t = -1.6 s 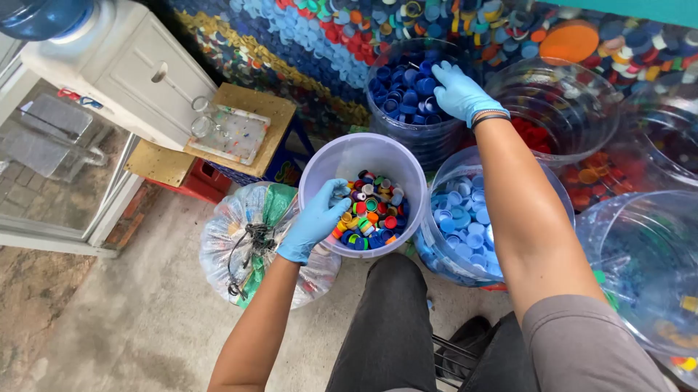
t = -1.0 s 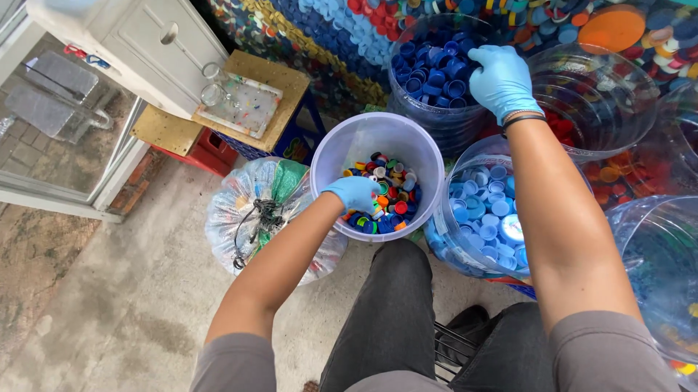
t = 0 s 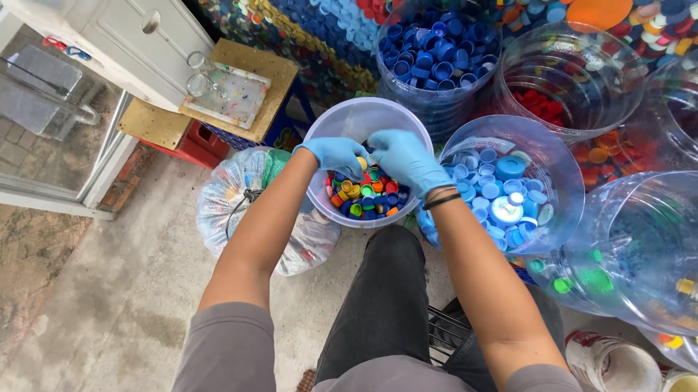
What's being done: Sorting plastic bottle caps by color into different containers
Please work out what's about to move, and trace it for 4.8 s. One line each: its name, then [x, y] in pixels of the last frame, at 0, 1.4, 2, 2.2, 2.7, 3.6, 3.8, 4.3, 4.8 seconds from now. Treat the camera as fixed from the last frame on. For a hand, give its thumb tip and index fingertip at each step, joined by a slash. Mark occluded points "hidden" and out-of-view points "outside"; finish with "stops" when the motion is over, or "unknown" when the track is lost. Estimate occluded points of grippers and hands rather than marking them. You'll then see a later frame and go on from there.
green bottle cap: hidden [529, 184] [596, 255] stops
left hand: [364, 177]/[368, 168] [363, 179]/[359, 176] [357, 175]/[366, 166] [361, 186]/[362, 175] [362, 186]/[360, 183] [381, 167]/[374, 174] [378, 169]/[365, 171] [363, 178]/[367, 158] [363, 187]/[361, 187]
right hand: [374, 153]/[368, 140] [555, 205]/[571, 172] [666, 271]/[677, 244] [624, 269]/[634, 248] [541, 265]/[547, 244] [468, 254]/[468, 233] [416, 202]/[413, 182] [391, 164]/[385, 150] [401, 178]/[395, 162]

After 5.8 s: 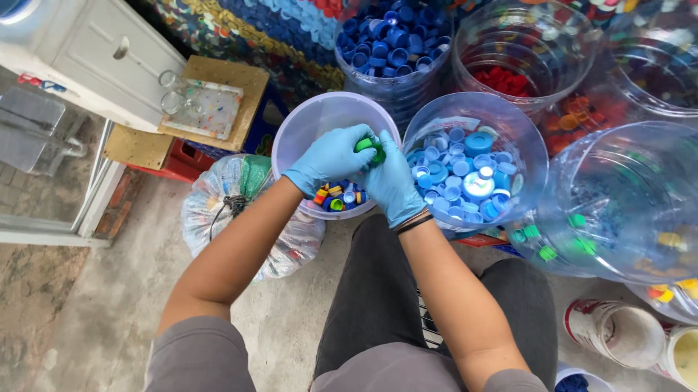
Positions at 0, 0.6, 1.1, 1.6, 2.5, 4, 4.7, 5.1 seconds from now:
handful of green bottle caps: [370, 149] [385, 161] [639, 203] hidden hidden hidden hidden hidden
left hand: [375, 152]/[372, 144] [377, 141]/[388, 118] [350, 160]/[342, 144] [341, 201]/[332, 191] [348, 166]/[350, 163] [438, 193]/[443, 197] [329, 154]/[327, 153] [321, 177]/[318, 168]
right hand: [376, 124]/[362, 131] [413, 134]/[389, 133] outside/[660, 173] outside [579, 214]/[562, 189] [425, 206]/[440, 176] [641, 225]/[674, 197] [538, 232]/[549, 210]

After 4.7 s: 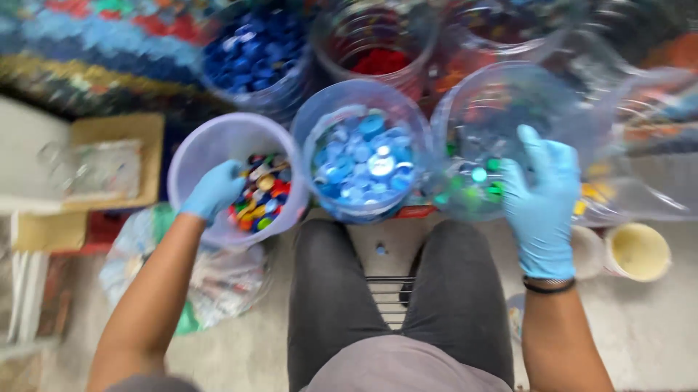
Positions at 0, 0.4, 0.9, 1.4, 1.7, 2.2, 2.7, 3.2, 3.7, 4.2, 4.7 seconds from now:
dark blue bottle cap: hidden hidden hidden hidden hidden [243, 158] [255, 101] hidden hidden hidden hidden
left hand: [241, 179]/[241, 180] [248, 203]/[244, 195] [251, 197]/[255, 190] [270, 194]/[267, 190] [261, 184]/[259, 188] [235, 161]/[239, 164] [217, 151]/[182, 118] [273, 204]/[276, 198] [287, 199]/[292, 186] [307, 197]/[306, 194] [260, 154]/[263, 150]
right hand: [509, 162]/[523, 130] [426, 198]/[426, 175] [384, 216]/[380, 193] [307, 233]/[296, 215] [266, 201]/[251, 189] [232, 143]/[237, 159] [241, 79]/[242, 83] outside/[269, 16] [231, 58]/[227, 51] [233, 76]/[229, 76] [240, 104]/[233, 99]

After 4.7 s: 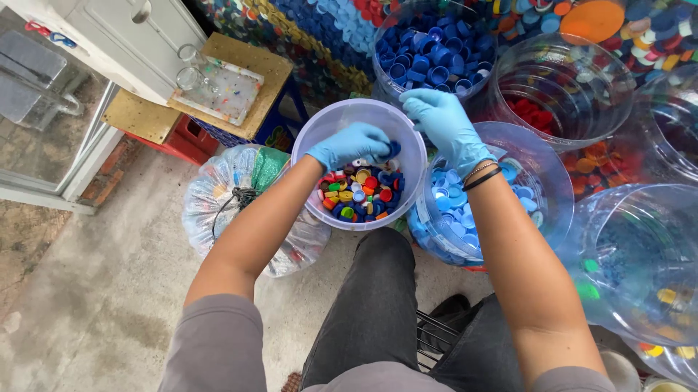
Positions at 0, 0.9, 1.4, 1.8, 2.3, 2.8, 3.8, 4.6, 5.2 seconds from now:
handful of dark blue bottle caps: hidden hidden hidden hidden [390, 152] [424, 47] hidden hidden hidden
left hand: [390, 151]/[392, 147] [381, 179]/[394, 169] [400, 172]/[402, 163] [386, 179]/[392, 175] [398, 145]/[400, 149] [414, 42]/[419, 43] [358, 197]/[378, 185] [377, 179]/[383, 178] [423, 123]/[432, 111]
right hand: [408, 99]/[402, 91] [473, 25]/[452, 47] [471, 59]/[467, 44] [464, 73]/[459, 60] [434, 89]/[429, 82] [435, 48]/[434, 33] [442, 72]/[432, 63] [437, 102]/[428, 95] [440, 101]/[418, 109]

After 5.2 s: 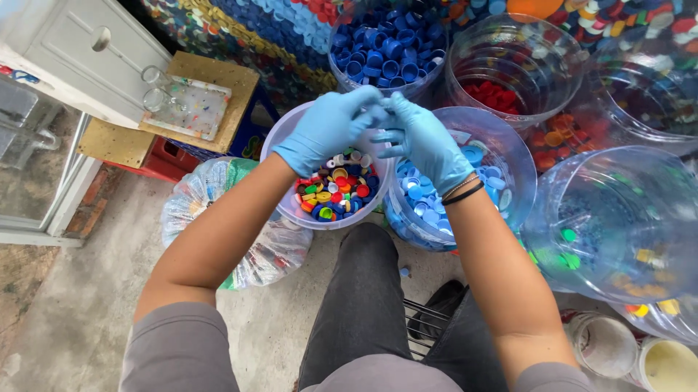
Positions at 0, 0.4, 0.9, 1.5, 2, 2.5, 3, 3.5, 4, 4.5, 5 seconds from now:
red bottle cap: hidden hidden hidden hidden [355, 146] [412, 138] hidden hidden hidden hidden hidden
red bottle cap: hidden hidden hidden hidden hidden hidden hidden hidden [376, 149] [510, 65] hidden
left hand: [376, 116]/[384, 103] [388, 105]/[391, 97] [340, 179]/[348, 174] [343, 174]/[345, 171] [364, 155]/[371, 147] [417, 130]/[420, 106] [338, 183]/[336, 183] [340, 196]/[341, 191] [374, 159]/[370, 163] [333, 155]/[336, 161] [355, 174]/[355, 168]
right hand: [389, 93]/[372, 102] [455, 125]/[447, 124] [458, 134]/[453, 129] [453, 133]/[449, 127] [421, 146]/[421, 124] [401, 146]/[401, 120] [492, 76]/[506, 54] [424, 128]/[422, 108] [368, 160]/[366, 132] [505, 67]/[530, 45] [470, 100]/[475, 79]

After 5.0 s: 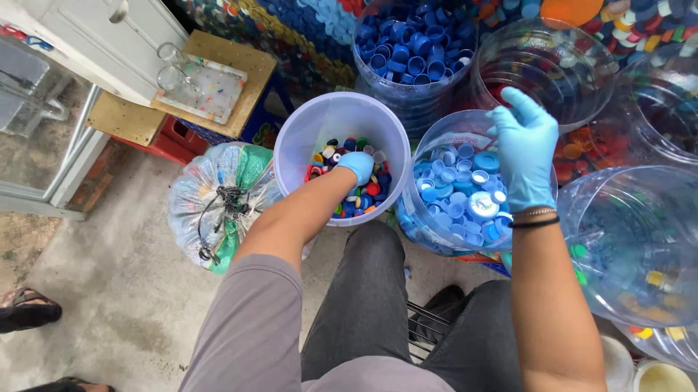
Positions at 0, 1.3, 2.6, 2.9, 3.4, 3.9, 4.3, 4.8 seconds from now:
red bottle cap: hidden hidden [362, 149] [368, 141] [381, 123] hidden hidden hidden
left hand: [365, 173]/[365, 167] [364, 164]/[366, 167] [354, 150]/[356, 142] [378, 147]/[374, 135] [385, 138]/[380, 118] [381, 132]/[378, 114] [401, 57]/[399, 14] [337, 157]/[331, 151]
right hand: [495, 110]/[502, 89] [533, 93]/[575, 66] [383, 157]/[381, 141] [363, 147]/[372, 137] [378, 124]/[386, 121] [529, 76]/[559, 55] [522, 102]/[531, 82] [479, 138]/[482, 117]

